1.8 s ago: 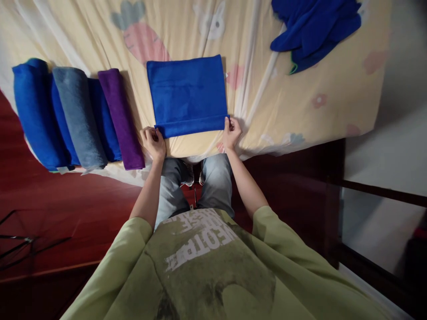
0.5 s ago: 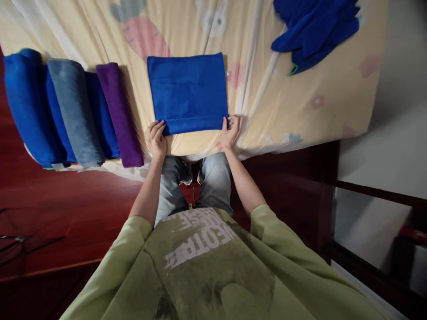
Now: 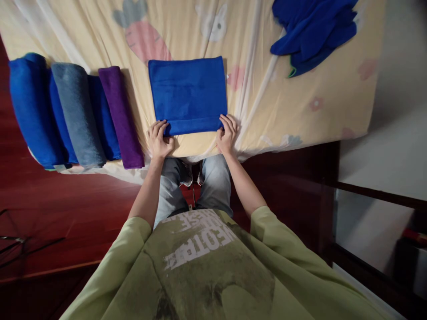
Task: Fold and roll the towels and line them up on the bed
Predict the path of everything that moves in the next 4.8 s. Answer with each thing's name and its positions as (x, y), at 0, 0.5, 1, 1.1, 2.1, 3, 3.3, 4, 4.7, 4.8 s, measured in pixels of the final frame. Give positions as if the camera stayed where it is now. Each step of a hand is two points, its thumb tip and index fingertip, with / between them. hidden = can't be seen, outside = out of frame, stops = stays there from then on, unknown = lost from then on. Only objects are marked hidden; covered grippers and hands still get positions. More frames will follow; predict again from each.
blue towel: (188, 96) (188, 96) (189, 98) (189, 99) (188, 107) (188, 107) (188, 106) (188, 105) (190, 116) (190, 116)
left hand: (173, 137)/(170, 124) (167, 134)/(167, 124) (159, 132)/(159, 123) (157, 131)/(156, 123) (155, 128)/(152, 125) (161, 131)/(163, 128) (162, 132)/(166, 125) (166, 133)/(164, 123) (154, 129)/(152, 123) (154, 129)/(152, 123)
right hand: (221, 128)/(216, 119) (221, 130)/(216, 121) (226, 125)/(224, 118) (227, 125)/(225, 118) (226, 122)/(225, 117) (224, 124)/(221, 121) (221, 125)/(215, 122) (221, 128)/(218, 117) (225, 123)/(225, 117) (224, 122)/(225, 117)

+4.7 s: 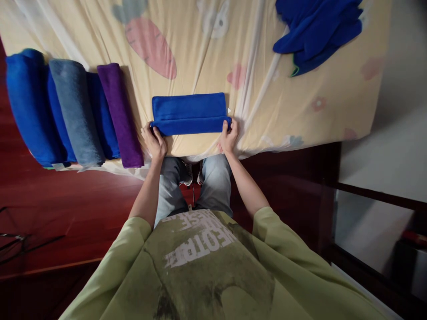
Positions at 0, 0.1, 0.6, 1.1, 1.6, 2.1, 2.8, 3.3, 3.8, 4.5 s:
blue towel: (190, 115) (190, 115) (190, 118) (190, 118) (190, 119) (190, 119) (190, 119) (190, 118) (191, 118) (190, 126)
left hand: (154, 128)/(152, 121) (154, 128)/(152, 122) (155, 128)/(150, 122) (156, 128)/(155, 126) (157, 130)/(154, 126) (164, 132)/(165, 131) (178, 139)/(172, 126) (170, 134)/(168, 125) (163, 127)/(156, 119) (153, 128)/(150, 120)
right hand: (226, 122)/(226, 116) (225, 122)/(226, 116) (225, 121)/(225, 117) (225, 122)/(225, 117) (225, 122)/(226, 118) (224, 126)/(220, 125) (220, 135)/(217, 126) (221, 132)/(219, 120) (226, 124)/(227, 116) (227, 123)/(225, 118)

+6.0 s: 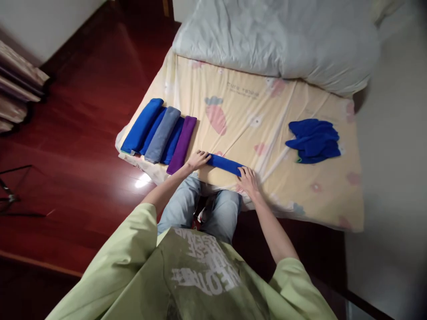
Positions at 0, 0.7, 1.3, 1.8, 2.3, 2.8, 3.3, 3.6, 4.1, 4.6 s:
blue towel: (224, 164) (176, 142) stops
long blue towel with white tag: (316, 145) (316, 145) (316, 145) (316, 145) (316, 145) (316, 145) (318, 141) (303, 152) (272, 188) (259, 187)
left hand: (207, 162)/(210, 158) (164, 166)/(171, 159) (169, 172)/(176, 161) (197, 203)/(201, 204) (224, 168)/(223, 169) (224, 168)/(223, 169) (223, 169)/(223, 169) (223, 168)/(222, 168) (231, 180)/(229, 177) (242, 204)/(241, 192)
right hand: (238, 176)/(237, 169) (185, 117)/(180, 117) (203, 147)/(194, 138) (218, 207)/(212, 204) (221, 209)/(215, 209) (295, 169)/(293, 164) (302, 154)/(307, 151) (269, 174)/(268, 169) (243, 210)/(239, 209) (259, 174)/(271, 161)

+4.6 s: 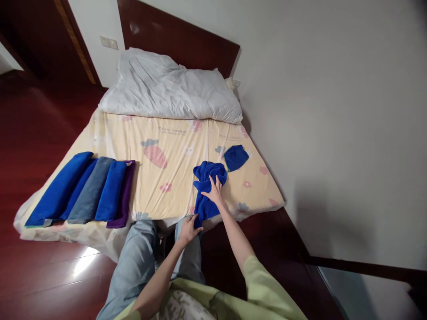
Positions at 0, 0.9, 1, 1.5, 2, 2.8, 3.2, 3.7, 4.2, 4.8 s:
long blue towel with white tag: (206, 204) (183, 207) (183, 211) (170, 220) (160, 235) (146, 268) (152, 287) (189, 271) (139, 294) (107, 315)
small blue towel with green edge: (211, 175) (234, 156) stops
left hand: (200, 227)/(197, 216) (153, 238)/(153, 229) (152, 240)/(154, 232) (100, 265)/(100, 260) (74, 300)/(86, 278) (136, 287)/(133, 270) (153, 262)/(156, 258) (106, 297)/(115, 277) outside outside
right hand: (203, 193)/(208, 180) (227, 171)/(224, 167) (216, 185)/(209, 180) (217, 202)/(209, 200) (201, 210)/(197, 208) (169, 248)/(171, 243) (164, 284)/(170, 285) (231, 252)/(231, 247) (234, 245)/(233, 241) (198, 308)/(196, 297)

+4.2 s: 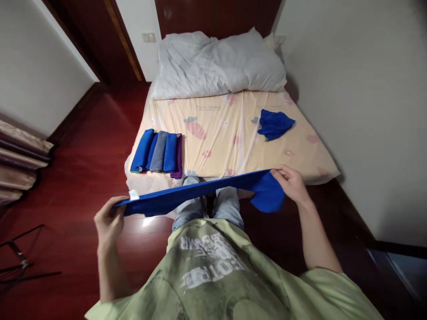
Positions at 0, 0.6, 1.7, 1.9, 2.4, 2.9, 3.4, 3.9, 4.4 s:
long blue towel with white tag: (204, 189) (181, 210) (231, 149) (236, 153) (231, 160) (238, 175) (237, 145) (236, 130) (230, 155)
left hand: (126, 204)/(128, 199) (107, 210)/(107, 201) (148, 126)/(144, 126) (157, 132)/(152, 131) (154, 122)/(152, 127) (162, 154)/(158, 158) (177, 116)/(175, 120) (181, 135)/(180, 136) (185, 167)/(184, 170)
right hand: (270, 172)/(269, 175) (238, 228)/(236, 224) (341, 151)/(341, 149) (343, 154)/(342, 152) (347, 151)/(347, 150) (338, 177)/(340, 177) (317, 131)/(314, 129) (304, 141)/(299, 139) (285, 174)/(280, 175)

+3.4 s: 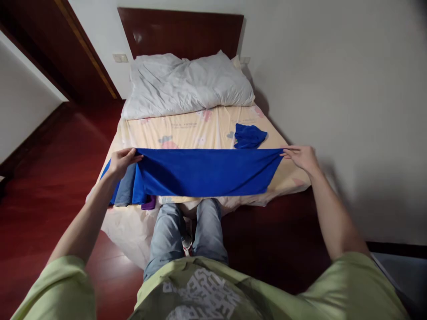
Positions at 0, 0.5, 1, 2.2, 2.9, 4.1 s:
long blue towel with white tag: (208, 172) (208, 153) (208, 176) (199, 180) (200, 170) (205, 171)
left hand: (137, 148)/(137, 151) (147, 165)/(147, 165) (158, 196)/(158, 200) (169, 158)/(165, 160) (175, 158)/(174, 152) (207, 188)/(207, 188)
right hand: (283, 151)/(281, 150) (275, 159)/(270, 158) (264, 191)/(260, 191) (246, 156)/(244, 154) (241, 150)/(244, 143) (244, 155)/(246, 151)

